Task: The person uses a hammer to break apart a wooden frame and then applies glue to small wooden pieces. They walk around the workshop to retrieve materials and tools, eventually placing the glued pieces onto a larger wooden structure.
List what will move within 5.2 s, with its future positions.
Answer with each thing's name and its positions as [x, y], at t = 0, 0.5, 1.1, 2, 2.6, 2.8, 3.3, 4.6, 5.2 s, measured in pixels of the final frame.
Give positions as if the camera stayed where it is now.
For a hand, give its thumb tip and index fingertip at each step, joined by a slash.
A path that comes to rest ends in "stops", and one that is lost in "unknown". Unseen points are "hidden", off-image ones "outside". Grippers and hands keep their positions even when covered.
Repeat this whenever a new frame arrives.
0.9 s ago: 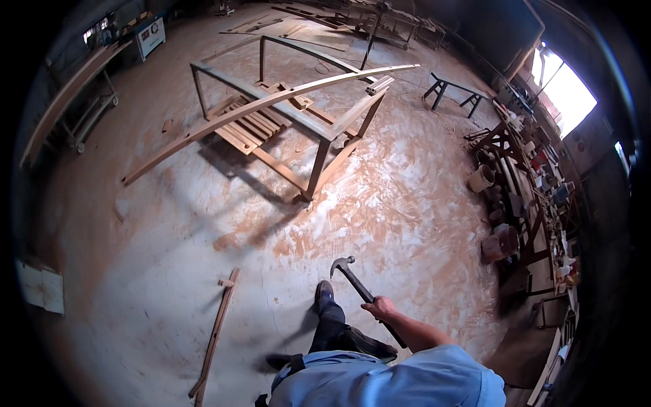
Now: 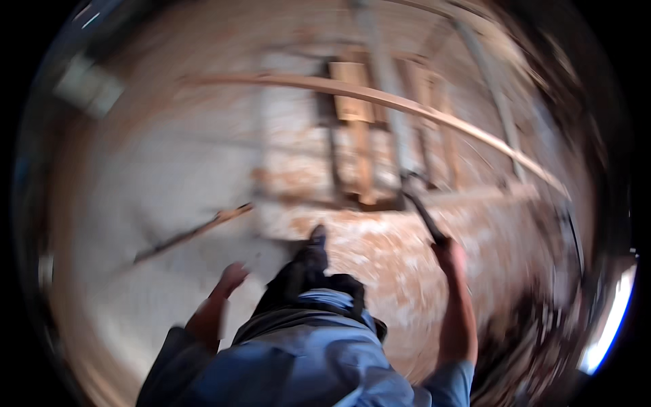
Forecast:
claw hammer: [427, 219] [438, 200] [448, 201] [469, 203] [469, 203] [469, 203] hidden hidden hidden
short dark wooden slats: [506, 193] [506, 193] [506, 193] [506, 193] [543, 248] [538, 273] [510, 333] [527, 369] [521, 379]
left hand: [247, 268]/[246, 270] [307, 289]/[296, 287] [347, 303]/[339, 298] [397, 275]/[383, 265] [517, 233]/[518, 219] [530, 278]/[531, 266] [510, 330]/[517, 326] [528, 372]/[526, 369] [524, 384]/[522, 380]
right hand: [432, 243]/[441, 242] [450, 210]/[452, 200] [454, 207]/[456, 199] [523, 195]/[517, 197] [548, 249]/[546, 245] [549, 280]/[548, 275] [511, 345]/[508, 340] [506, 406]/[505, 404] [511, 399]/[511, 397]

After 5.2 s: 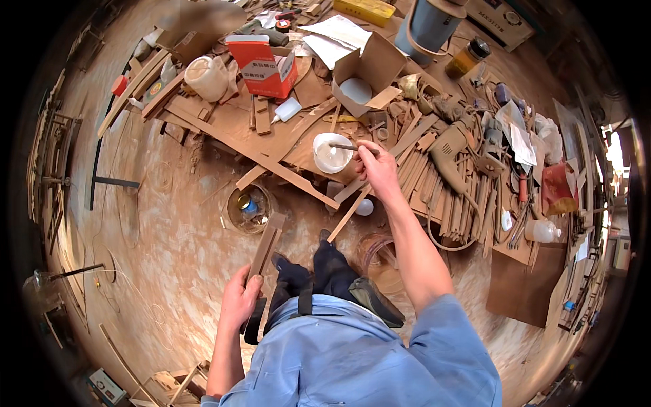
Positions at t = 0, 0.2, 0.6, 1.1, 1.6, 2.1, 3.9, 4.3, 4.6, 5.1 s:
short dark wooden slats: [258, 265] [264, 253] [266, 241] [265, 237] [261, 242] [253, 245] [243, 267] [241, 268] [237, 271] [233, 274]
thin glue brush: [352, 149] [353, 151] [355, 152] [337, 180] [317, 199] [317, 200] [272, 242] [286, 231] [293, 223] [298, 226]
left hand: [259, 276]/[258, 266] [262, 268]/[260, 257] [262, 259]/[260, 249] [261, 257]/[257, 248] [257, 262]/[253, 252] [251, 265]/[247, 253] [247, 275]/[228, 254] [244, 276]/[226, 255] [239, 277]/[225, 258] [233, 277]/[223, 263]
right hand: [362, 148]/[357, 144] [363, 152]/[358, 150] [379, 138]/[370, 148] [384, 163]/[375, 172] [355, 184]/[348, 189] [356, 190]/[348, 194] [290, 256]/[289, 244] [306, 238]/[304, 231] [319, 220]/[313, 218] [332, 221]/[322, 218]

